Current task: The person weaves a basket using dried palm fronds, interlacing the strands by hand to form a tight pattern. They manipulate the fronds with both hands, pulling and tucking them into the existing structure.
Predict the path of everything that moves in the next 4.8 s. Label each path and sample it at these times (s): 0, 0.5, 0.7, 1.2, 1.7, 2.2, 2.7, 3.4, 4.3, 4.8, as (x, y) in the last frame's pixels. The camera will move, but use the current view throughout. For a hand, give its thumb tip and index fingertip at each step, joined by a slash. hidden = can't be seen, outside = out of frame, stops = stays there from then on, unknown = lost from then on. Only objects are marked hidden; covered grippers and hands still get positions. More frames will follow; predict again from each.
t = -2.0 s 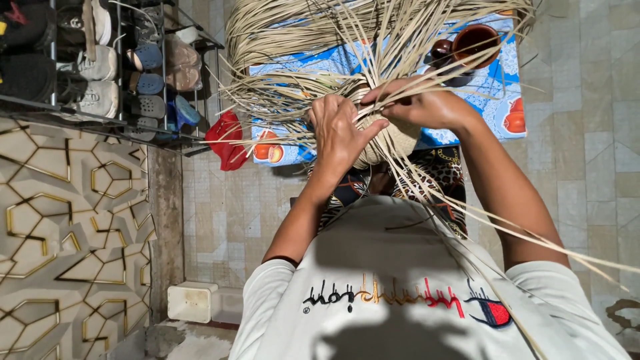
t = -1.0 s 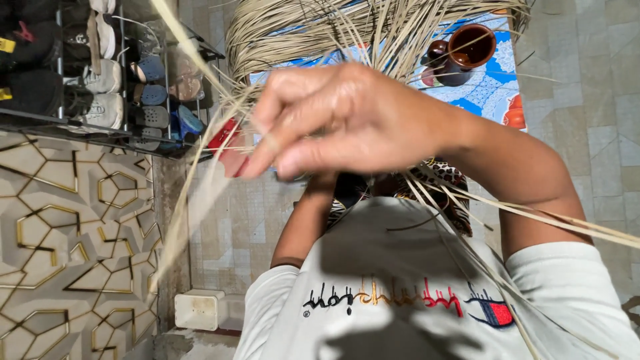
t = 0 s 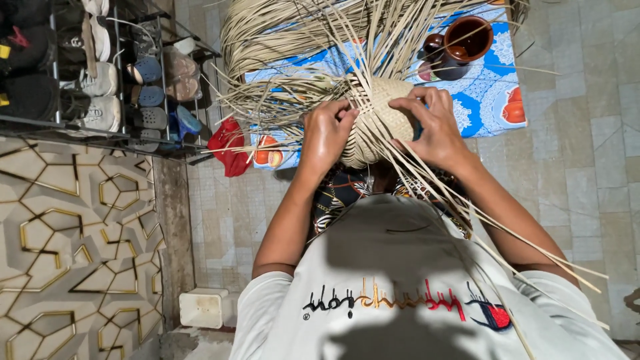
partly woven palm frond basket: (378, 122) (369, 129) (370, 128) (367, 129) (367, 128) (368, 128) (369, 128) stops
left hand: (356, 113)/(348, 104) (351, 118)/(349, 111) (349, 121)/(344, 113) (355, 118)/(351, 110) (356, 117)/(347, 97) (355, 119)/(353, 109) (355, 120)/(346, 97) (355, 120)/(355, 115) (361, 121)/(365, 112) (366, 124)/(363, 113)
right hand: (390, 143)/(392, 103) (357, 124)/(358, 116) (353, 113)/(354, 112) (350, 120)/(350, 121) (350, 90)/(363, 85) (357, 116)/(358, 106) (352, 104)/(364, 102) (370, 133)/(371, 130) (378, 124)/(380, 120) (369, 122)/(384, 112)

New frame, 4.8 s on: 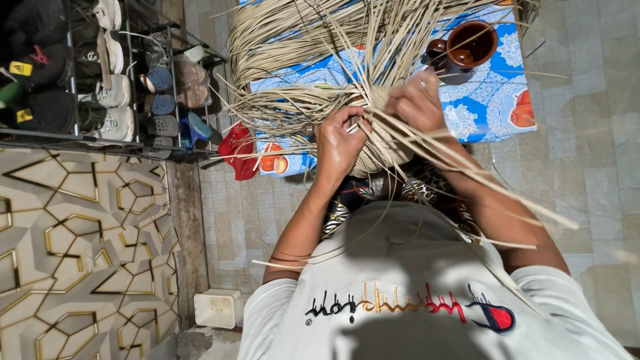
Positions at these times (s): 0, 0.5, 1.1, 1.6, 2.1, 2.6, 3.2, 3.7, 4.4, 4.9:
partly woven palm frond basket: (380, 130) (379, 130) (379, 133) (380, 134) (380, 129) (379, 126) (379, 132) (378, 134) (383, 106) (373, 128)
left hand: (372, 124)/(369, 114) (365, 121)/(368, 113) (371, 125)/(368, 115) (366, 120)/(369, 113) (373, 119)/(367, 107) (262, 39)/(290, 63) (328, 121)/(323, 124) (80, 140)/(102, 139) (376, 143)/(372, 114) (356, 116)/(348, 108)
right hand: (375, 123)/(391, 112) (384, 123)/(394, 120) (377, 108)/(376, 91) (377, 114)/(379, 103) (382, 143)/(364, 148) (375, 180)/(374, 168) (371, 124)/(366, 105) (370, 125)/(373, 114) (319, 201)/(291, 181) (375, 120)/(369, 114)

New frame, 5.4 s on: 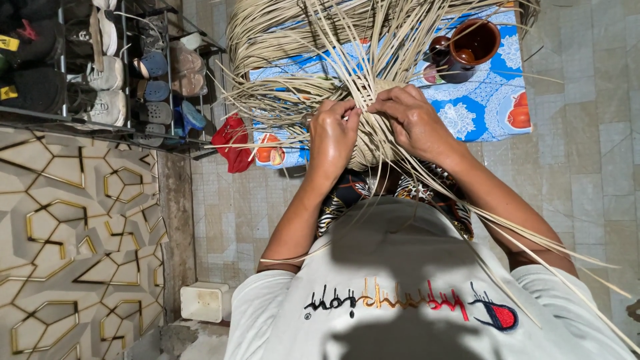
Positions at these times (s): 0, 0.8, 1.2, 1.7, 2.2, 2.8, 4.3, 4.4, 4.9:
right hand: (394, 113)/(373, 110) (370, 116)/(367, 116) (364, 113)/(369, 107) (378, 123)/(372, 124) (365, 108)/(367, 103) (367, 106)/(373, 107) (379, 107)/(382, 105) (363, 100)/(367, 95) (374, 106)/(379, 99)

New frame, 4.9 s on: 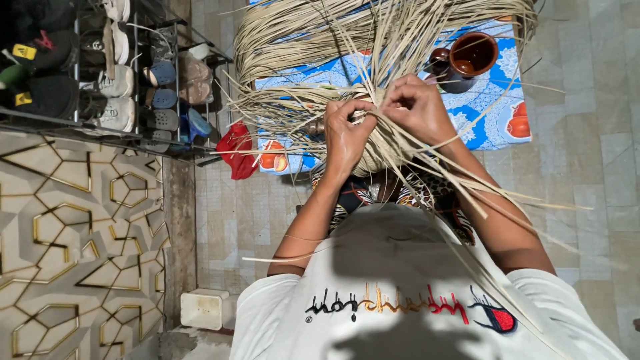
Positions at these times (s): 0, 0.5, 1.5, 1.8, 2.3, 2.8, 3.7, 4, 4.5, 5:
partly woven palm frond basket: (384, 133) (387, 130) (387, 134) (387, 133) (394, 137) (393, 144) (398, 141) (406, 122) (380, 133) (380, 131)
left hand: (372, 120)/(371, 112) (363, 121)/(374, 109) (358, 119)/(360, 115) (361, 121)/(362, 115) (256, 109)/(271, 112) (11, 192)/(28, 188) (286, 158)/(288, 145) (392, 142)/(393, 144) (350, 121)/(351, 116) (354, 121)/(350, 110)
right hand: (380, 112)/(385, 104) (396, 160)/(392, 169) (460, 116)/(457, 111) (390, 111)/(389, 106) (388, 124)/(385, 111) (383, 127)/(380, 119) (425, 35)/(425, 51) (278, 197)/(261, 181) (382, 120)/(371, 116) (405, 147)/(397, 109)

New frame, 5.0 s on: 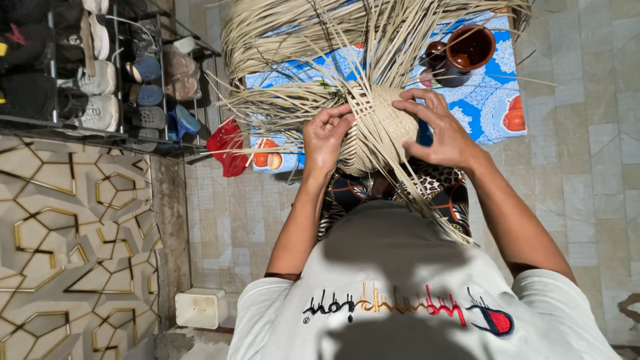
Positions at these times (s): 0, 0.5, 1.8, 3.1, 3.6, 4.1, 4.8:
right hand: (404, 144)/(395, 105) (359, 115)/(360, 104) (356, 108)/(360, 103) (371, 127)/(372, 124) (355, 102)/(357, 92) (373, 102)/(369, 101) (365, 101)/(367, 93)

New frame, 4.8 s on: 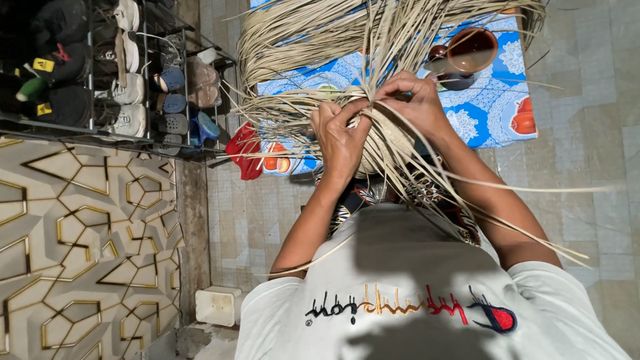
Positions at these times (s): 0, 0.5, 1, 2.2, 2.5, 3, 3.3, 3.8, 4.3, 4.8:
left hand: (366, 116)/(366, 108) (365, 111)/(365, 111) (369, 112)/(368, 105) (356, 126)/(360, 122) (358, 125)/(360, 120) (218, 114)/(203, 100) (350, 125)/(356, 122) (349, 132)/(344, 134) (341, 112)/(338, 116) (331, 74)/(322, 61)
right hand: (374, 105)/(377, 97) (373, 108)/(377, 102) (392, 180)/(385, 195) (402, 114)/(396, 108) (398, 117)/(393, 109) (383, 124)/(383, 113) (383, 127)/(384, 109) (383, 126)/(383, 106) (384, 128)/(383, 111) (380, 116)/(394, 110)

